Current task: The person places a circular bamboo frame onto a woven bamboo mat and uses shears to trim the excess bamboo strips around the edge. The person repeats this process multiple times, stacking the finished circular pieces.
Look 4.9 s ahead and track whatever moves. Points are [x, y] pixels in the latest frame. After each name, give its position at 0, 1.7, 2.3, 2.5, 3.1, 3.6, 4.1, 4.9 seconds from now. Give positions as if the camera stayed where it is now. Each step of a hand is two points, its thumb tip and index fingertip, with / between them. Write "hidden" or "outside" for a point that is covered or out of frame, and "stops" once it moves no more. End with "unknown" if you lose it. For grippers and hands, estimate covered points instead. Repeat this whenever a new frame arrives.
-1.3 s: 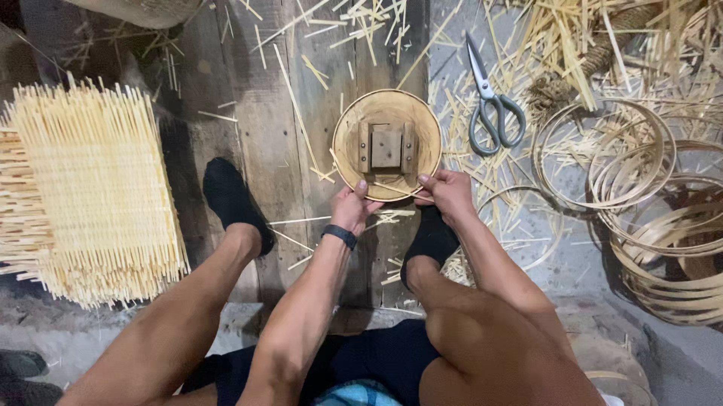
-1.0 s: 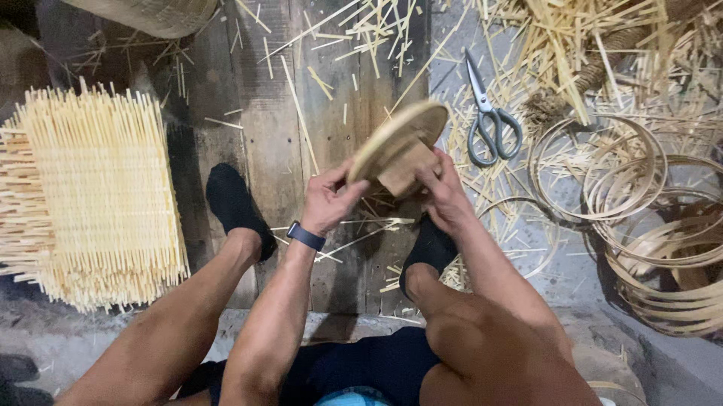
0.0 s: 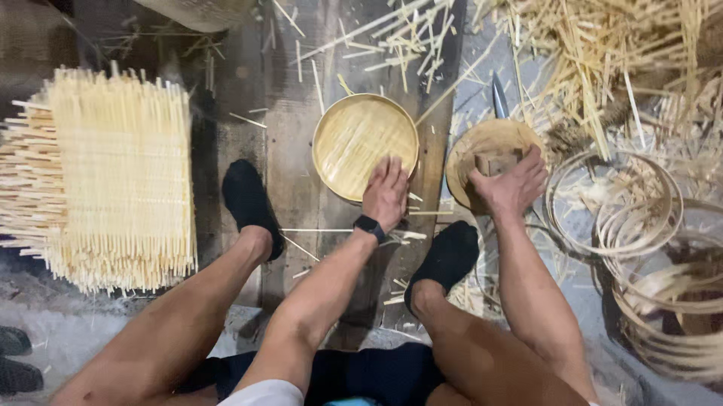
round wooden mold with block handle: [495, 165] [458, 143] [424, 155] [426, 161] hidden hidden hidden hidden
woven bamboo mat: [122, 169] [122, 169] [142, 162] [129, 109] [387, 154] [389, 152] [380, 154] [389, 160]
circular bamboo hoop: hidden hidden hidden hidden hidden hidden [634, 214] [681, 177]
right hand: [476, 173]/[534, 149] [463, 160]/[479, 135] [471, 168]/[454, 154] [442, 187]/[443, 177] [442, 174]/[433, 164] [440, 173]/[441, 158] [549, 221]/[557, 217] [606, 224]/[596, 219]

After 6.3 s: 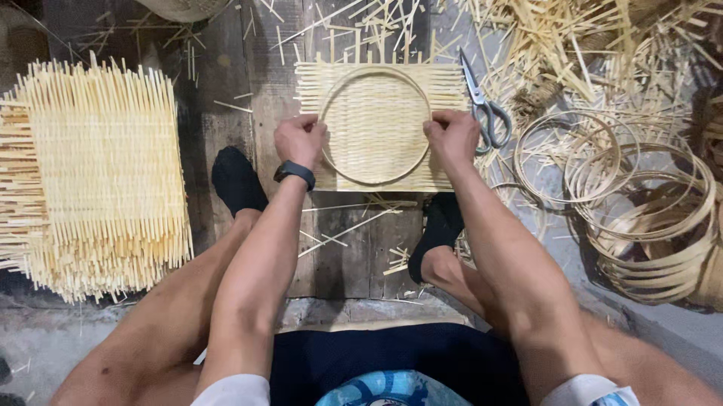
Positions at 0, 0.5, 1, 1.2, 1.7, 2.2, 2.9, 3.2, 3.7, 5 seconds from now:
gray-handled metal shears: [481, 104] [481, 104] [481, 104] [481, 104] [481, 104] [481, 104] [481, 104] [481, 104] [486, 100] [446, 144]
woven bamboo mat: [378, 124] [378, 124] [378, 124] [378, 124] [378, 124] [372, 109] [373, 118] [374, 105] [397, 106] [385, 96]
circular bamboo hoop: [376, 125] [377, 125] [377, 127] [378, 128] [377, 130] [378, 125] [375, 132] [372, 117] [385, 113] [379, 114]
left hand: [322, 124]/[318, 116] [324, 129]/[314, 119] [325, 132]/[317, 124] [327, 134]/[318, 126] [326, 136]/[318, 131] [364, 74]/[365, 70] [362, 68]/[355, 83] [375, 77]/[361, 58] [373, 162]/[393, 142] [410, 133]/[373, 84]
right hand: [430, 122]/[435, 114] [431, 123]/[435, 116] [427, 124]/[430, 117] [427, 124]/[430, 118] [425, 126]/[430, 119] [344, 181]/[345, 132] [395, 63]/[391, 74] [481, 43]/[469, 53] [495, 141]/[503, 134] [443, 149]/[464, 151]

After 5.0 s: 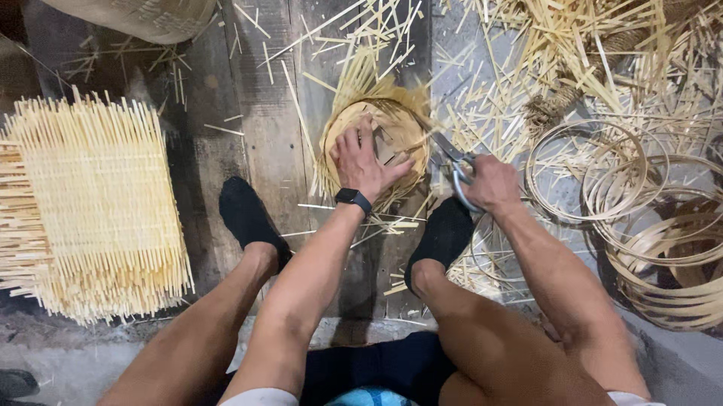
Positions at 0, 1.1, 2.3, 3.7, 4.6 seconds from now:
round wooden mold with block handle: [377, 144] [384, 147] [383, 159] [373, 165] [362, 162]
gray-handled metal shears: [456, 161] [453, 126] [445, 135] [449, 134] [435, 131]
woven bamboo mat: [377, 141] [385, 144] [384, 158] [374, 165] [363, 161]
circular bamboo hoop: [377, 144] [385, 147] [383, 159] [374, 165] [363, 161]
left hand: [412, 163]/[370, 113] [399, 179]/[382, 120] [409, 185]/[394, 142] [387, 199]/[401, 140] [389, 177]/[393, 139]
right hand: [450, 173]/[475, 172] [471, 143]/[482, 129] [461, 145]/[474, 130] [455, 149]/[475, 135] [441, 150]/[458, 135]

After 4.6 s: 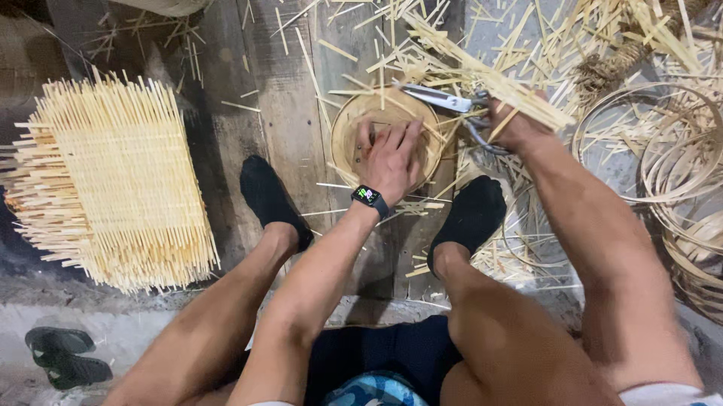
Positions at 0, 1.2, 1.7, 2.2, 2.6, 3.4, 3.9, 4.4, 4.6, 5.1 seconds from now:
round wooden mold with block handle: [386, 141] [413, 161] [410, 152] [414, 126] [436, 134] [524, 123] [511, 137] [509, 140] [506, 142] [438, 135]
gray-handled metal shears: [468, 107] [558, 56] stops
woven bamboo mat: [386, 141] [414, 157] [410, 152] [414, 126] [427, 121] [390, 109] [383, 96] outside outside hidden
circular bamboo hoop: [386, 141] [414, 157] [410, 152] [414, 126] [430, 125] [390, 109] [383, 96] outside outside hidden
left hand: [415, 158]/[420, 117] [409, 103]/[405, 92] [366, 141]/[362, 137] [390, 170]/[397, 167] [391, 172]/[377, 136] [341, 141]/[346, 138] [325, 148]/[340, 139] outside outside outside
right hand: [476, 127]/[496, 110] [459, 133]/[464, 135] [463, 156]/[466, 157] [447, 164]/[444, 166] [462, 153]/[461, 139] [541, 141]/[539, 123] [533, 150]/[544, 121] [532, 152]/[544, 125] [525, 156]/[539, 125] [467, 153]/[461, 117]

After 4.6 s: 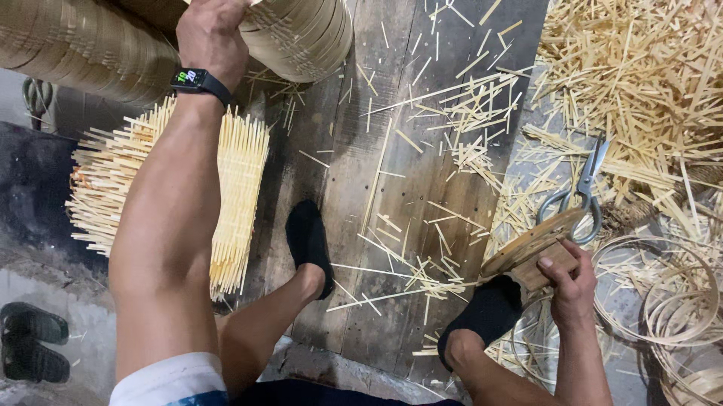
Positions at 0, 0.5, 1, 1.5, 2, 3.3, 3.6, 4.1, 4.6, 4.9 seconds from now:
round wooden mold with block handle: [535, 246] [487, 224] [441, 217] [441, 211] [441, 211] hidden hidden hidden hidden hidden
woven bamboo mat: [212, 194] [212, 194] [212, 194] [208, 183] [310, 159] [471, 215] stops
circular bamboo hoop: hidden hidden hidden hidden hidden [688, 302] [690, 302] [544, 208] [495, 226] [490, 214]
left hand: [224, 18]/[245, 5] [283, 62]/[273, 34] [385, 189]/[384, 182] [261, 204]/[234, 188] [282, 210]/[289, 189] [389, 206]/[376, 190] [373, 188]/[335, 162] [465, 156]/[486, 178] [421, 157]/[416, 193] [417, 158]/[427, 184]
right hand: [549, 261]/[561, 241] [505, 245]/[502, 216] [484, 226]/[473, 224] [496, 240]/[479, 243] [528, 241]/[505, 238] [598, 304]/[613, 300] [626, 329]/[628, 327] [589, 308]/[591, 290] [575, 217]/[568, 189] [609, 203]/[573, 211]

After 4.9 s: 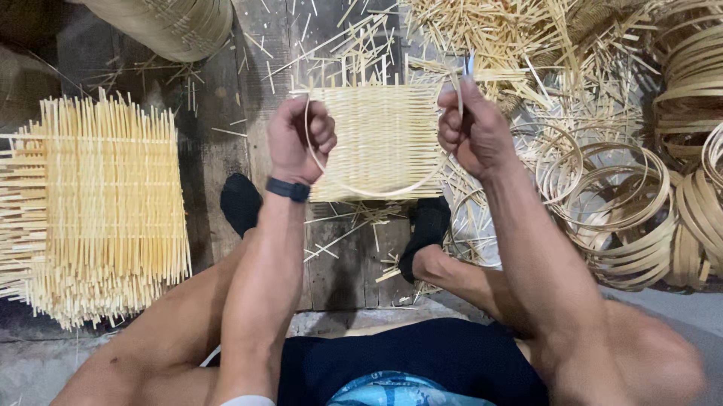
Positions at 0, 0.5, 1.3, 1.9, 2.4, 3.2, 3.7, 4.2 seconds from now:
woven bamboo mat: [375, 141] [375, 141] [375, 141] [375, 141] [375, 141] [375, 141] [366, 129] [359, 126]
circular bamboo hoop: [384, 130] [374, 144] [364, 138] [362, 146] [361, 148] [361, 157] [370, 146] [364, 148]
left hand: [298, 94]/[316, 117] [304, 81]/[296, 108] [304, 131]/[302, 126] [312, 149]/[304, 144] [313, 152]/[306, 147] [312, 164]/[307, 158] [353, 98]/[351, 92] [353, 96]/[352, 102]
right hand: [468, 81]/[445, 100] [448, 94]/[443, 120] [416, 130]/[419, 126] [410, 140]/[415, 136] [408, 143]/[413, 138] [407, 148]/[412, 143] [340, 202]/[336, 158] [366, 102]/[364, 93]

